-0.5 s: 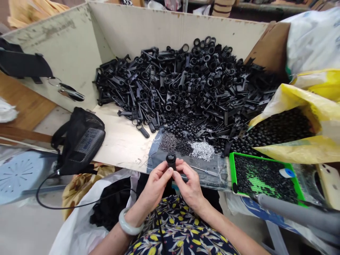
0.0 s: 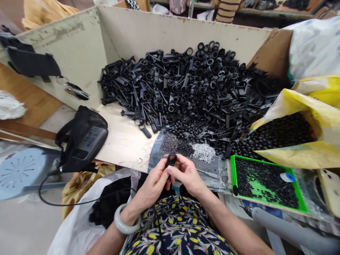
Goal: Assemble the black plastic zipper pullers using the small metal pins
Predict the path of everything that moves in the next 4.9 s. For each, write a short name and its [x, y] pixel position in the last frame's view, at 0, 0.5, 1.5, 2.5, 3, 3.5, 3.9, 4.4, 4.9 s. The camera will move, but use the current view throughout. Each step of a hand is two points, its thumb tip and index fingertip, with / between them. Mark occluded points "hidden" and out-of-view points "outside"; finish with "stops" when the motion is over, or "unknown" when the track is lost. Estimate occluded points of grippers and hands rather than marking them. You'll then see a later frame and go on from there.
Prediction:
black plastic puller with ring end: [172, 161] [174, 161] [169, 163] [179, 165] [179, 165] hidden hidden hidden hidden
left hand: [173, 170]/[177, 161] [176, 172]/[179, 165] [174, 165]/[177, 161] [193, 144]/[193, 142] [179, 169]/[176, 166] [186, 168]/[187, 166] stops
right hand: [169, 168]/[167, 160] [170, 168]/[166, 161] [179, 161]/[169, 158] [218, 164]/[215, 162] [203, 168]/[201, 165] [200, 167]/[197, 167] [195, 166]/[193, 167] [194, 164]/[192, 165] [193, 165]/[191, 166]

